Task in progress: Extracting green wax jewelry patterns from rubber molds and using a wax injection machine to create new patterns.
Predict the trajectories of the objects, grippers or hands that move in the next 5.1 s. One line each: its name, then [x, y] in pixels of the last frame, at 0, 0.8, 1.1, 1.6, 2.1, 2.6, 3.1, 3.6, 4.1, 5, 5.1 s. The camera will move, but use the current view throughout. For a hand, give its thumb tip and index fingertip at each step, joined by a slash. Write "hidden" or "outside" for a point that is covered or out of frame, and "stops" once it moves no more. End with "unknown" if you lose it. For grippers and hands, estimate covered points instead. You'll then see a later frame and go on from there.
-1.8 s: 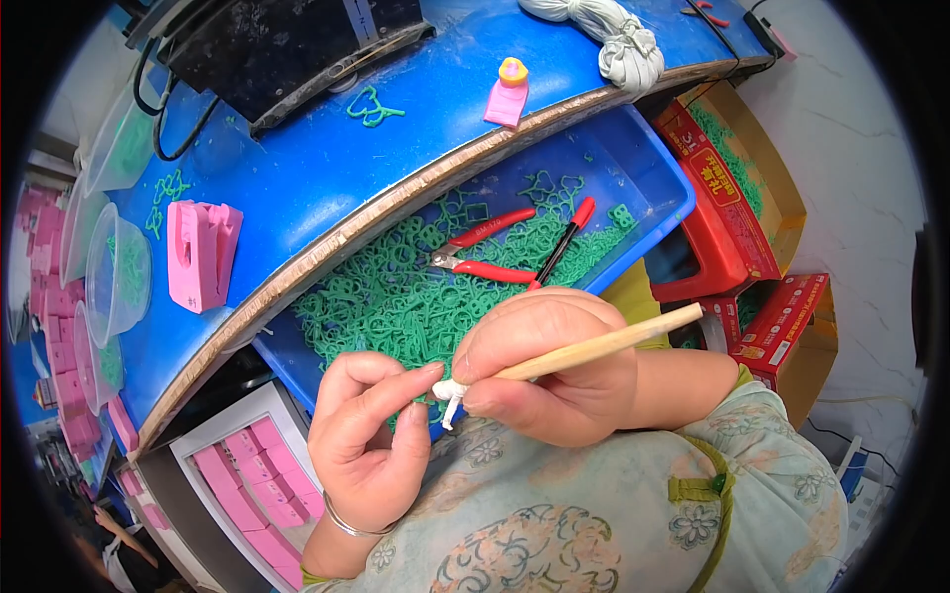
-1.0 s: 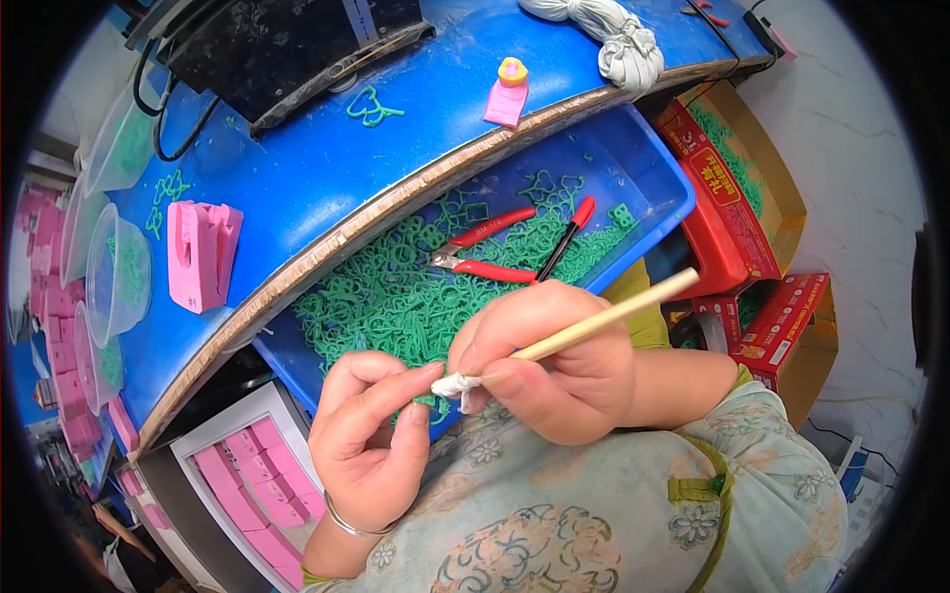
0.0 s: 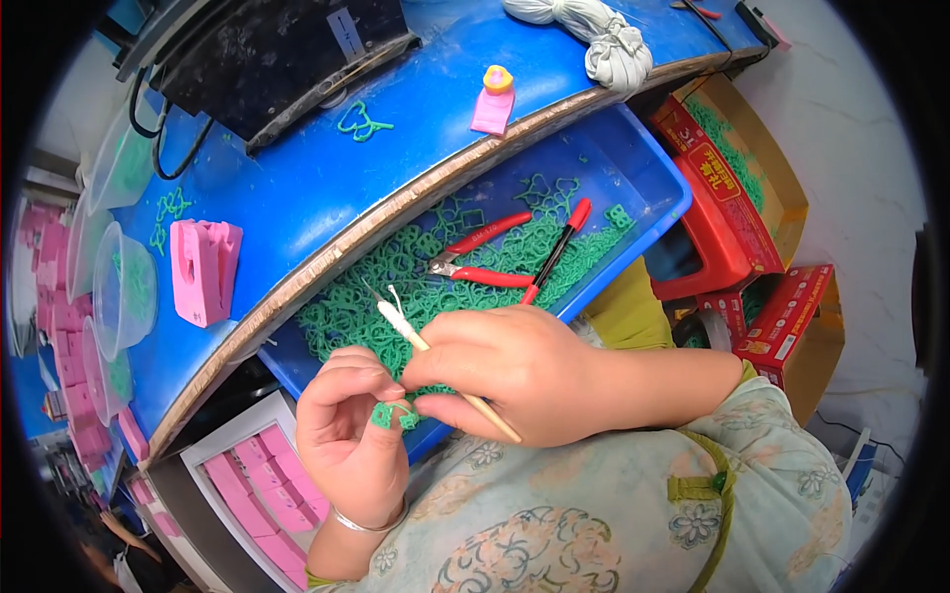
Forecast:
wooden-handled craft knife: [445, 371] [454, 345] [460, 346] [459, 348] [456, 347] [461, 346] [444, 365] [441, 364] outside [439, 86] [439, 86]
green wax ring pattern: [395, 415] [398, 397] [399, 395] [398, 406] [392, 405] [390, 390] [390, 397] [393, 399] hidden hidden hidden
pink rubber mold with round cavity: [205, 271] [205, 271] [205, 271] [205, 271] [205, 271] [205, 271] [205, 271] [205, 271] [205, 271] [238, 362] [246, 367]
left hand: [408, 410]/[371, 376] [408, 418]/[383, 373] [412, 427]/[380, 369] [449, 440]/[387, 365] [433, 430]/[378, 371] [426, 429]/[355, 344] [415, 423]/[365, 362] [420, 424]/[379, 368] [347, 381]/[338, 356] [253, 375]/[258, 300] [206, 361]/[253, 307]
right hand: [436, 414]/[427, 384] [439, 392]/[428, 373] [440, 390]/[430, 366] [436, 401]/[428, 374] [442, 392]/[425, 372] [443, 384]/[432, 367] [434, 399]/[427, 386] [433, 397]/[423, 384] outside [344, 377]/[218, 348] [373, 440]/[293, 419]

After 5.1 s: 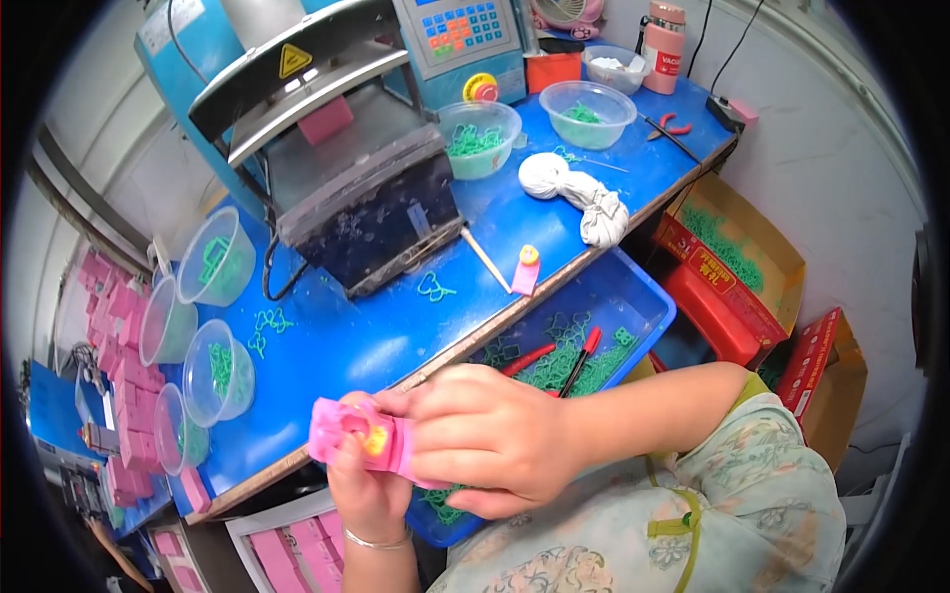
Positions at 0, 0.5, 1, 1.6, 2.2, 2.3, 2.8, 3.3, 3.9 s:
pink rubber mold with round cavity: [367, 442] [442, 468] [463, 458] [477, 455] [483, 472] [489, 478] [516, 480] [482, 463] [473, 442]
small pink and yellow mold insert: [525, 271] [525, 271] [525, 271] [500, 320] hidden hidden hidden [475, 468] hidden
left hand: [337, 435]/[368, 406] [351, 450]/[430, 412] [478, 451]/[466, 418] [459, 458]/[453, 431] [476, 471]/[468, 440] [485, 475]/[473, 446] [512, 479]/[485, 453] [465, 462]/[449, 444] [447, 466]/[451, 408]
right hand: [452, 488]/[407, 467] [446, 455]/[448, 442] [461, 437]/[457, 404] [516, 350]/[482, 319] [497, 485]/[500, 453] [484, 483]/[499, 449] [464, 444]/[495, 427] [480, 461]/[472, 437] [477, 459]/[477, 429]

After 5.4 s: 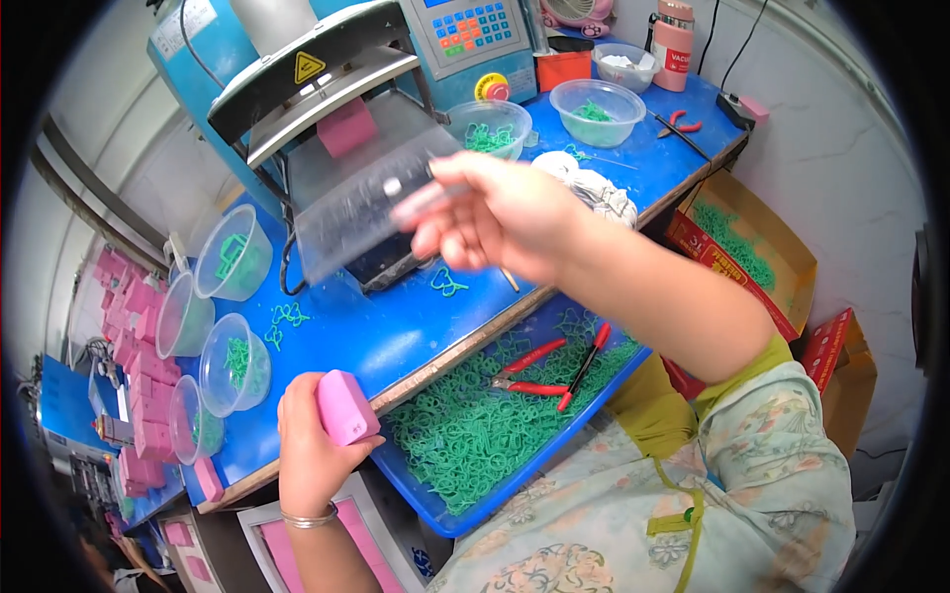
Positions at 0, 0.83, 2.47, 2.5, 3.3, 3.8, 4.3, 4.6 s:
pink rubber mold with round cavity: [346, 408] [363, 368] [347, 126] [347, 126] hidden hidden hidden hidden
clear plastic plate: [374, 205] [449, 444] [365, 203] [361, 195] [358, 193] [352, 195] hidden hidden
pink rubber mold block: [346, 129] [346, 129] [364, 358] [364, 357] [364, 355] [368, 356] [241, 471] outside
left hand: [375, 447]/[319, 371] [407, 405]/[323, 347] [390, 378]/[329, 337] [389, 378]/[329, 337] [385, 381]/[317, 339] [382, 383]/[301, 339] [268, 477]/[198, 468] outside
right hand: [438, 172]/[402, 221] [524, 485]/[470, 450] [422, 155]/[383, 171] [419, 150]/[382, 170] [394, 145]/[397, 204] [388, 151]/[406, 198] [406, 117]/[441, 161] [410, 114]/[439, 161]

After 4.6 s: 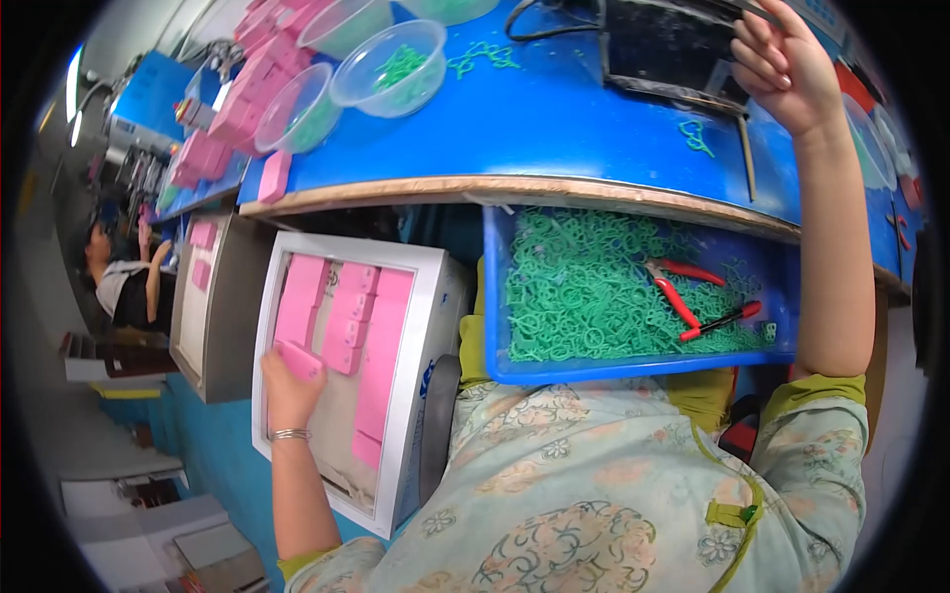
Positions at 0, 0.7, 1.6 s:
pink rubber mold block: [298, 360] hidden [324, 384]
pink rubber mold block: [358, 277] [358, 277] [354, 297]
left hand: [318, 368]/[278, 342] [371, 346]/[338, 318] [371, 305]/[335, 287]
right hand: outside/[780, 47] [782, 592]/outside outside

